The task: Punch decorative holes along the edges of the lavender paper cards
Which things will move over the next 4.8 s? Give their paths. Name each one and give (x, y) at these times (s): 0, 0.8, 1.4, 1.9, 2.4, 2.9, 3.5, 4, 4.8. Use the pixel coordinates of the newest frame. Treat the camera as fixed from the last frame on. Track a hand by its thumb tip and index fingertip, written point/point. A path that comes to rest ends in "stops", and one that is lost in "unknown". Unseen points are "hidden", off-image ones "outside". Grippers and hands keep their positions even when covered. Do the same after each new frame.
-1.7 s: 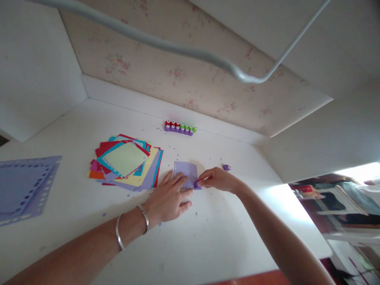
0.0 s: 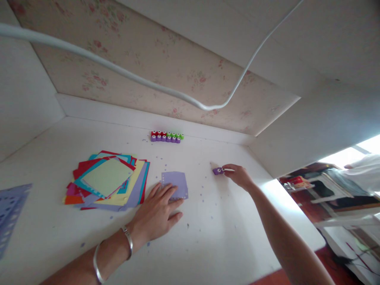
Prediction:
purple craft punch: (178, 140) (178, 140) (190, 166) (190, 186) (192, 185) (191, 186) stops
left hand: (182, 214)/(185, 201) (181, 214)/(183, 200) (178, 205)/(180, 195) (173, 204)/(176, 203) (167, 202)/(176, 197) (165, 201)/(179, 194) stops
right hand: (226, 172)/(222, 168) (185, 145)/(178, 136) (192, 169)/(191, 164) (194, 187)/(191, 183) (196, 187)/(193, 181) (196, 188)/(193, 182) stops

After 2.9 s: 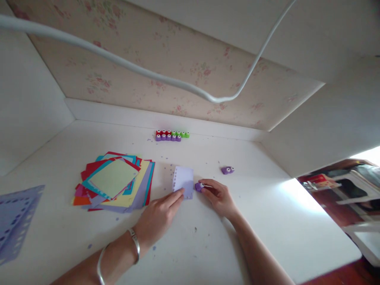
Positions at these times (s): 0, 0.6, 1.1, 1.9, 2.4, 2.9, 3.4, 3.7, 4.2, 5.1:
purple craft punch: (198, 187) (199, 188) (199, 187) (197, 188) (198, 189) (197, 190) (196, 190) (196, 190) (193, 191) (189, 191)
left hand: (171, 204)/(185, 196) (172, 201)/(184, 194) (171, 201)/(184, 194) (170, 202)/(185, 195) (171, 202)/(185, 197) (171, 202)/(185, 197) (170, 201)/(184, 195) (170, 201)/(185, 195) (172, 202)/(185, 196) (190, 213)/(192, 198)
right hand: (203, 189)/(200, 183) (203, 190)/(199, 184) (203, 190)/(199, 183) (202, 192)/(197, 185) (202, 192)/(197, 185) (201, 193)/(196, 186) (201, 194)/(197, 187) (201, 194)/(196, 187) (198, 195)/(193, 188) (196, 190)/(192, 189)

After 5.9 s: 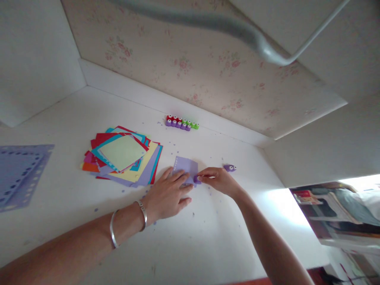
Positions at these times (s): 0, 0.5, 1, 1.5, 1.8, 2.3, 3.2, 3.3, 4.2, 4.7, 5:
purple craft punch: (197, 180) (197, 180) (197, 180) (197, 181) (197, 181) (208, 187) (241, 169) (238, 168) stops
purple craft punch: (188, 127) (188, 127) (188, 127) (188, 127) (188, 127) (188, 127) (188, 127) (188, 127) (188, 127) (188, 127) (193, 135)
right hand: (200, 178)/(197, 178) (199, 179)/(198, 178) (199, 179)/(197, 179) (199, 181)/(199, 179) (199, 181)/(198, 179) (209, 183)/(207, 181) (244, 172)/(240, 167) (241, 170)/(237, 165) (241, 167)/(228, 158) (195, 133)/(188, 123) (194, 136)/(192, 135)

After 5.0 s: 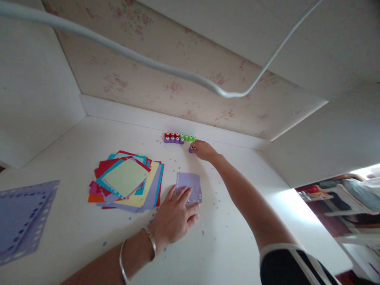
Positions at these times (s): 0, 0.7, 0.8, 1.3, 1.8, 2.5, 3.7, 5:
purple craft punch: (192, 149) (208, 193) (207, 192) (203, 192) (200, 192) (199, 192) (198, 193) (204, 190)
right hand: (193, 150)/(191, 150) (213, 196)/(209, 190) (212, 195)/(207, 189) (208, 195)/(203, 189) (208, 192)/(200, 187) (204, 189)/(200, 190) (202, 189)/(199, 190) (209, 187)/(205, 190)

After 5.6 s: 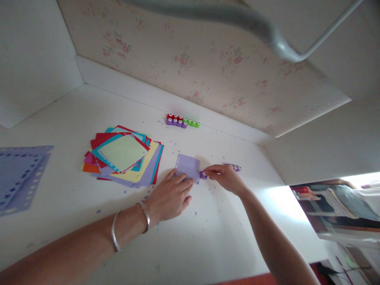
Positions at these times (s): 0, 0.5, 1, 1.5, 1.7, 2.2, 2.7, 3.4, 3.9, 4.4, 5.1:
left hand: (193, 198)/(197, 187) (194, 198)/(196, 187) (193, 198)/(196, 187) (193, 198)/(195, 187) (194, 198)/(195, 188) (194, 198)/(197, 188) (193, 197)/(193, 190) (193, 195)/(199, 188) (189, 188)/(201, 178) (181, 165)/(175, 149) (187, 169)/(186, 170)
right hand: (208, 172)/(204, 174) (207, 172)/(204, 174) (207, 171)/(204, 173) (206, 172)/(203, 173) (206, 171)/(202, 173) (205, 172)/(202, 173) (203, 176)/(201, 173) (207, 175)/(205, 172) (203, 177)/(200, 173) stops

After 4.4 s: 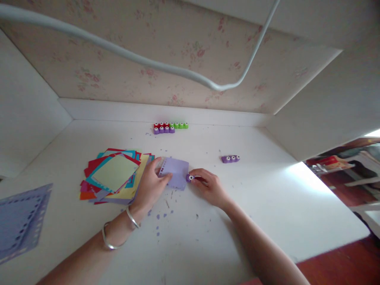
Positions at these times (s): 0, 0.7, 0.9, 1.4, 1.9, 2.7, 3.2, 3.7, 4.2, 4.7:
left hand: (171, 172)/(163, 157) (175, 174)/(176, 175) (175, 176)/(175, 175) (176, 179)/(176, 176) (177, 179)/(177, 177) stops

